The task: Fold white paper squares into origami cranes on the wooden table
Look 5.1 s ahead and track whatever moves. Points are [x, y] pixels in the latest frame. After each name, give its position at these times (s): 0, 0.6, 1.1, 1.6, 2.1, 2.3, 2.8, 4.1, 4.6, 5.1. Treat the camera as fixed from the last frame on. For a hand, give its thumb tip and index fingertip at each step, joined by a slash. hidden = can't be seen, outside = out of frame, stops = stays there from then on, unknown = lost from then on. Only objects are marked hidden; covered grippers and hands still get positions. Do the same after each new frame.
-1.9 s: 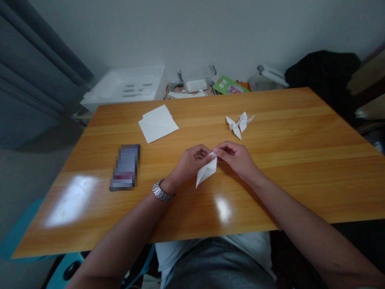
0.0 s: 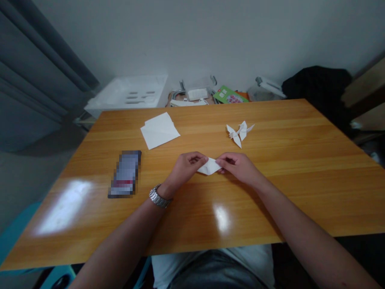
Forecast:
partly folded white origami paper: [209, 167] [211, 172] [213, 165] [215, 169] [216, 164] [216, 162] [216, 162] [212, 154] [215, 154] [215, 155]
left hand: [210, 159]/[207, 163] [212, 162]/[210, 166] [210, 158]/[208, 163] [212, 161]/[211, 164] [208, 154]/[205, 163] [204, 149]/[206, 161] [207, 153]/[204, 163] [214, 173]/[216, 158] [216, 176]/[217, 159] [220, 174]/[219, 159]
right hand: [216, 161]/[216, 166] [213, 163]/[215, 170] [218, 158]/[219, 164] [216, 160]/[217, 166] [219, 156]/[220, 162] [221, 154]/[222, 160] [220, 155]/[221, 161] [219, 165]/[212, 153] [224, 166]/[221, 149] [232, 161]/[228, 149]

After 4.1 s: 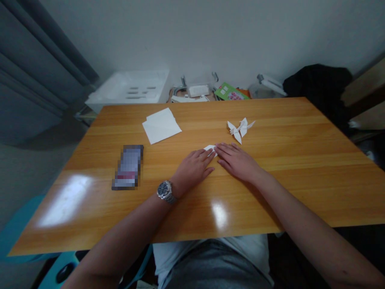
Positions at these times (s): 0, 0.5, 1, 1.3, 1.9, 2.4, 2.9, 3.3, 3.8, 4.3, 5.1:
partly folded white origami paper: [212, 150] [215, 150] [215, 151] [216, 155] [218, 159] [219, 160] [215, 164] [210, 168] [212, 166] [210, 172] [209, 175]
left hand: [214, 168]/[216, 154] [215, 171]/[217, 155] [220, 169]/[219, 155] [218, 172]/[218, 159] [216, 168]/[219, 163] [215, 169]/[222, 162] [217, 168]/[219, 158] [213, 159]/[210, 159] [213, 157]/[208, 156] [212, 156]/[209, 158] [213, 154]/[210, 157]
right hand: [219, 161]/[212, 149] [224, 162]/[221, 146] [231, 157]/[228, 146] [230, 158]/[224, 150] [229, 157]/[225, 157] [228, 158]/[226, 158] [224, 160]/[223, 160] [221, 155]/[221, 150] [215, 157]/[218, 156] [211, 161]/[215, 163] [211, 163]/[214, 164]

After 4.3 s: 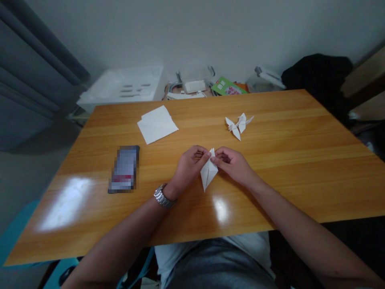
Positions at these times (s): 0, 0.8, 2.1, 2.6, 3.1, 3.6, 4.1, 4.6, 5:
partly folded white origami paper: [209, 170] [208, 173] [214, 161] [213, 160] [212, 154] [212, 153] [214, 153] [215, 151] [217, 155]
left hand: [211, 154]/[208, 156] [211, 152]/[209, 155] [205, 148]/[202, 149] [205, 151]/[203, 150] [202, 149]/[199, 153] [203, 149]/[200, 150] [204, 153]/[203, 152] [199, 146]/[201, 146] [210, 168]/[218, 156]
right hand: [210, 159]/[214, 161] [209, 161]/[213, 162] [212, 162]/[216, 160] [214, 163]/[218, 164] [220, 157]/[220, 161] [221, 153]/[223, 155] [224, 150]/[226, 153] [226, 149]/[227, 151] [221, 152]/[223, 157]

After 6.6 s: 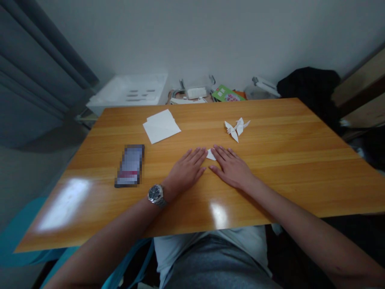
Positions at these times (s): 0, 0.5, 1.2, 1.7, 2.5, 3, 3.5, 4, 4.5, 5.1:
left hand: [206, 169]/[208, 154] [204, 168]/[206, 154] [209, 169]/[213, 154] [212, 170]/[214, 155] [210, 162]/[214, 153] [207, 162]/[207, 153] [207, 161]/[207, 157] [207, 160]/[207, 159] [208, 157]/[207, 158] [206, 156]/[207, 154]
right hand: [211, 167]/[212, 150] [209, 167]/[212, 149] [210, 166]/[212, 149] [225, 165]/[226, 149] [217, 151]/[213, 147] [214, 158]/[209, 156] [213, 160]/[210, 160] [211, 161]/[209, 159] [210, 157]/[210, 158] [211, 155]/[210, 156]

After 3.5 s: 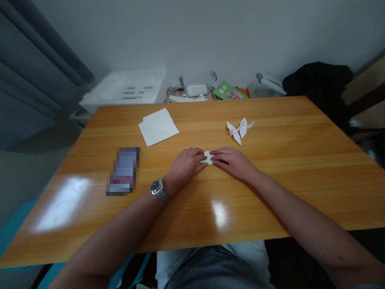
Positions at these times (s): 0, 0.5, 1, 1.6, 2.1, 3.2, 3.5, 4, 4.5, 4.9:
partly folded white origami paper: [208, 158] [208, 157] [208, 158] [208, 158] [208, 158] [206, 153] [206, 153] [207, 153] [207, 153] [205, 149]
left hand: [207, 164]/[207, 160] [208, 163]/[207, 162] [208, 160]/[207, 160] [206, 158]/[207, 157] [206, 158]/[207, 156] [205, 164]/[207, 155] [201, 163]/[205, 156] [200, 162]/[204, 157] [198, 161]/[202, 156] [204, 168]/[207, 155]
right hand: [214, 163]/[210, 162] [211, 164]/[209, 162] [211, 160]/[210, 161] [212, 158]/[211, 158] [212, 161]/[209, 163] [212, 168]/[209, 155] [215, 164]/[209, 155] [220, 163]/[214, 154] [220, 165]/[213, 155] [215, 168]/[210, 153]

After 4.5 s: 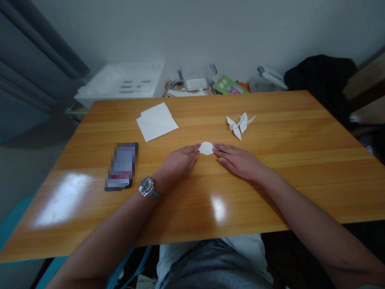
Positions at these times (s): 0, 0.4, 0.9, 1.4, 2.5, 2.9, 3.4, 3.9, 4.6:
left hand: [198, 157]/[201, 152] [203, 164]/[207, 150] [203, 163]/[205, 150] [204, 162]/[206, 154] [201, 159]/[206, 154] [208, 161]/[207, 159] [207, 160]/[207, 160] [206, 157]/[205, 158] [205, 155]/[205, 154]
right hand: [219, 160]/[212, 150] [215, 164]/[209, 149] [214, 165]/[206, 155] [215, 161]/[207, 152] [214, 160]/[209, 159] [212, 160]/[208, 160] [211, 159]/[208, 159] [210, 156]/[210, 157] [211, 154]/[211, 156]

